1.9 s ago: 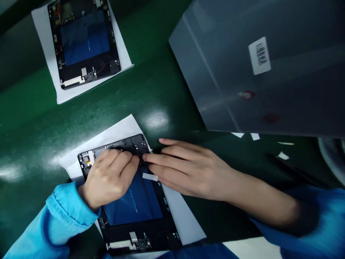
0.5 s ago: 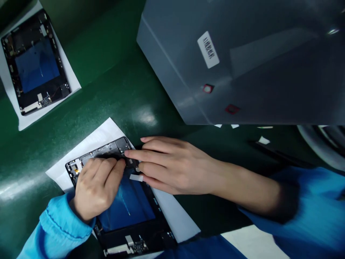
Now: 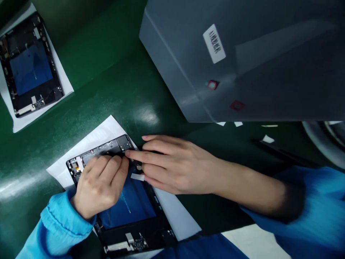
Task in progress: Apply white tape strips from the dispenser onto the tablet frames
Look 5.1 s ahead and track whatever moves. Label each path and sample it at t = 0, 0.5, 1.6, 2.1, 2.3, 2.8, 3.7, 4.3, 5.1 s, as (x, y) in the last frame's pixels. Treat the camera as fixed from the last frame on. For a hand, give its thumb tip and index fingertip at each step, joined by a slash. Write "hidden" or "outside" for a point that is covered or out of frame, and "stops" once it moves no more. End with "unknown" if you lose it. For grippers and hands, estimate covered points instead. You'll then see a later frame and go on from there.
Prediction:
white tape strip: (137, 177) (137, 180) (134, 185) (142, 199) (134, 198) (134, 196) (133, 201) (136, 201) (134, 203)
left hand: (123, 167)/(129, 160) (121, 176)/(128, 162) (124, 178)/(127, 163) (124, 179)/(126, 163) (124, 178)/(126, 163) (123, 163)/(124, 156) (109, 161)/(106, 156) (134, 170)/(122, 172) (119, 177)/(124, 165)
right hand: (141, 171)/(145, 171) (143, 177)/(143, 172) (140, 184)/(141, 176) (149, 185)/(143, 170) (142, 186)/(135, 166) (140, 183)/(129, 168) (137, 187)/(127, 178) (140, 188)/(132, 181) (142, 182)/(131, 170)

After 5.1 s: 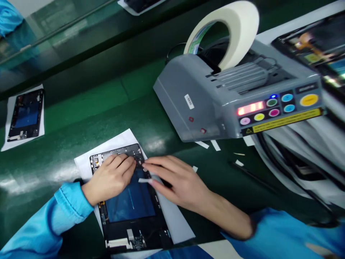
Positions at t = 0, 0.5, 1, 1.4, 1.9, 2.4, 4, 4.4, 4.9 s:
black tablet frame on white paper: (26, 114) (26, 114) (26, 114) (26, 114) (3, 127) (27, 118) (135, 180) stops
white tape strip: (144, 181) (134, 160) (135, 161) (134, 165) (134, 165) (134, 165) (134, 165) hidden hidden
white tape strip: hidden hidden hidden hidden hidden hidden hidden (244, 135) (168, 179)
left hand: (131, 172)/(136, 164) (132, 173)/(137, 164) (132, 173)/(136, 164) (109, 160)/(109, 148) (27, 137)/(21, 134) (36, 142)/(37, 139) unknown
right hand: (150, 174)/(143, 165) (142, 163)/(137, 159) (146, 167)/(139, 163) (150, 177)/(140, 168) (151, 179)/(139, 172) (140, 194)/(126, 181) (205, 169)/(210, 158) (238, 141)/(237, 134) (182, 180)/(173, 181)

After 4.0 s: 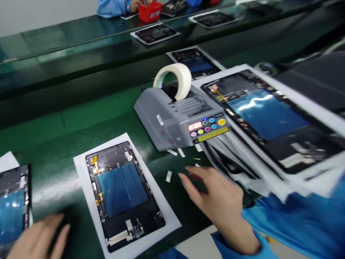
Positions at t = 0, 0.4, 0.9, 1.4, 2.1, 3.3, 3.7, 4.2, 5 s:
white tape strip: hidden (200, 146) (154, 183) (98, 157) (96, 158) (98, 160) stops
white tape strip: hidden hidden hidden hidden hidden hidden (201, 146) (162, 188) (105, 185)
right hand: (180, 174)/(181, 164) (198, 150)/(196, 145) (164, 184)/(157, 185) (105, 158)/(103, 158) (104, 162)/(101, 160) (161, 180)/(152, 172) (201, 150)/(201, 140) (167, 182)/(160, 178) (110, 179)/(103, 164)

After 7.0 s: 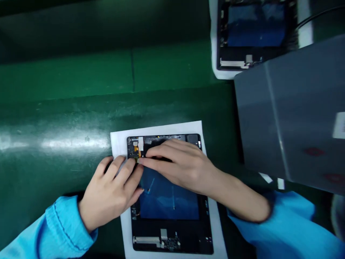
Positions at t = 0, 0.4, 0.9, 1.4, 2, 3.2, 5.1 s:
black tablet frame on white paper: (169, 193) (169, 193) (169, 193) (169, 193) (91, 181) (21, 186) (40, 168)
black tablet frame on white paper: (257, 23) (257, 23) (257, 23) (257, 23) (257, 23) (169, 41) (170, 215)
white tape strip: (140, 161) (143, 163) (140, 160) (31, 136) stops
left hand: (142, 186)/(142, 165) (142, 187)/(142, 167) (141, 186)/(141, 166) (118, 185)/(114, 177) (51, 169)/(53, 170) (44, 228)/(44, 220) outside/(164, 251)
right hand: (152, 160)/(141, 162) (156, 161)/(143, 162) (162, 162)/(142, 161) (183, 169)/(167, 163) (171, 159)/(160, 149) (164, 92)/(166, 80) (234, 221)/(218, 218)

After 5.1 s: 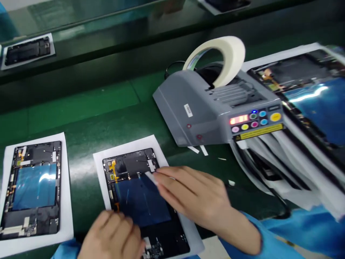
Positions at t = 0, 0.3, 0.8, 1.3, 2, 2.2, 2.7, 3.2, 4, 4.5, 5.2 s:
white tape strip: (151, 177) (114, 158) (109, 160) (108, 161) (107, 163) (112, 162) stops
white tape strip: hidden hidden hidden hidden hidden hidden (231, 136) (176, 190) (130, 195) (123, 188) (127, 203)
left hand: (141, 235)/(138, 227) (118, 180)/(114, 164) (117, 181)/(118, 170) (117, 180)/(117, 170) (116, 180)/(115, 166) (116, 181)/(116, 165) (115, 180)/(113, 160) unknown
right hand: (162, 181)/(155, 182) (120, 161)/(117, 160) (120, 166)/(116, 164) (120, 167)/(116, 163) (121, 172)/(115, 164) (127, 183)/(118, 172) (237, 141)/(234, 134) (192, 189)/(181, 181) (135, 190)/(127, 178) (127, 184)/(119, 172) (131, 198)/(125, 185)

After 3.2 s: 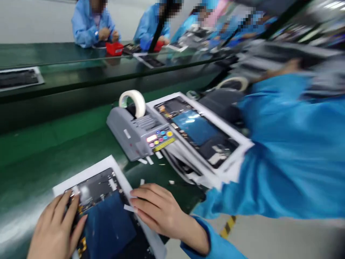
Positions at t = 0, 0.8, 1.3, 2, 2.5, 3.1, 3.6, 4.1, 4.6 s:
white tape strip: (130, 209) (97, 230) (88, 224) (93, 242) (90, 232) (90, 234) (89, 232) (92, 227) (93, 224)
right hand: (140, 203)/(133, 199) (101, 221)/(94, 210) (92, 218)/(85, 205) (97, 233)/(91, 219) (94, 225)/(86, 208) (93, 225)/(87, 214) (92, 221)/(87, 213) (95, 218)/(87, 206) (95, 216)/(89, 213)

